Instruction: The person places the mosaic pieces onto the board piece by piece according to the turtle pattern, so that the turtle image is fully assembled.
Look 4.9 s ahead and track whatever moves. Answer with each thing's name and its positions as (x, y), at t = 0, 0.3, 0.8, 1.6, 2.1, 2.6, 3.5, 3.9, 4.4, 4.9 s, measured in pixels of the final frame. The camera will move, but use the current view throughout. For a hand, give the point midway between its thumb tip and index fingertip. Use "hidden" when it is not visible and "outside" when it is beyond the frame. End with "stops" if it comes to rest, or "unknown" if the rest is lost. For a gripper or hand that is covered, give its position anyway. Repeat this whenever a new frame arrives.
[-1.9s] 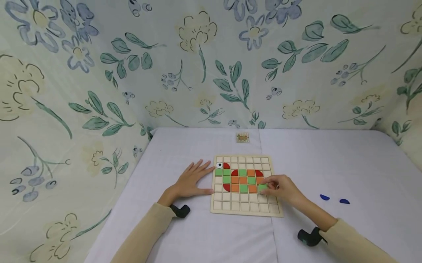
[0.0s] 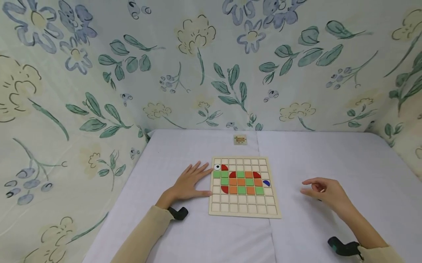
blue semicircle tile: (321, 198) (321, 198) (321, 198) (320, 198) (318, 197) (318, 199) (318, 199) (317, 199) (316, 199) (311, 194)
right hand: (306, 189) (322, 195) (327, 203) (328, 204) (326, 202) (327, 196) (322, 200) (323, 200) (322, 199) (317, 195)

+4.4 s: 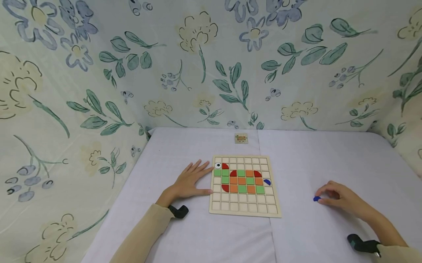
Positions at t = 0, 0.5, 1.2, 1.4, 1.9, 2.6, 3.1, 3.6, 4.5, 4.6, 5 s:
blue semicircle tile: (316, 199) (312, 194) (278, 190) (267, 189) (244, 190) (235, 196) stops
right hand: (323, 199) (318, 195) (282, 191) (271, 191) (248, 192) (238, 198) (238, 200) (238, 200) (289, 184) (298, 184) (331, 190)

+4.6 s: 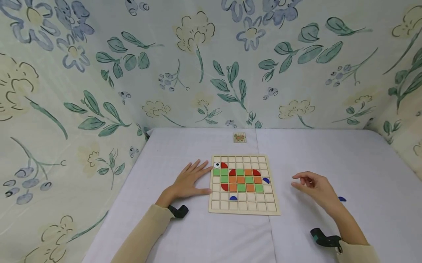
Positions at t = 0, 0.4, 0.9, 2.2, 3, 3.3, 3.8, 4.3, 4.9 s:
blue semicircle tile: (342, 199) (342, 199) (342, 199) (336, 198) (298, 188) (277, 191) (262, 194) (252, 196) (251, 198)
right hand: (296, 182) (328, 187) (343, 193) (341, 199) (303, 190) (281, 193) (266, 196) (255, 197) (253, 199)

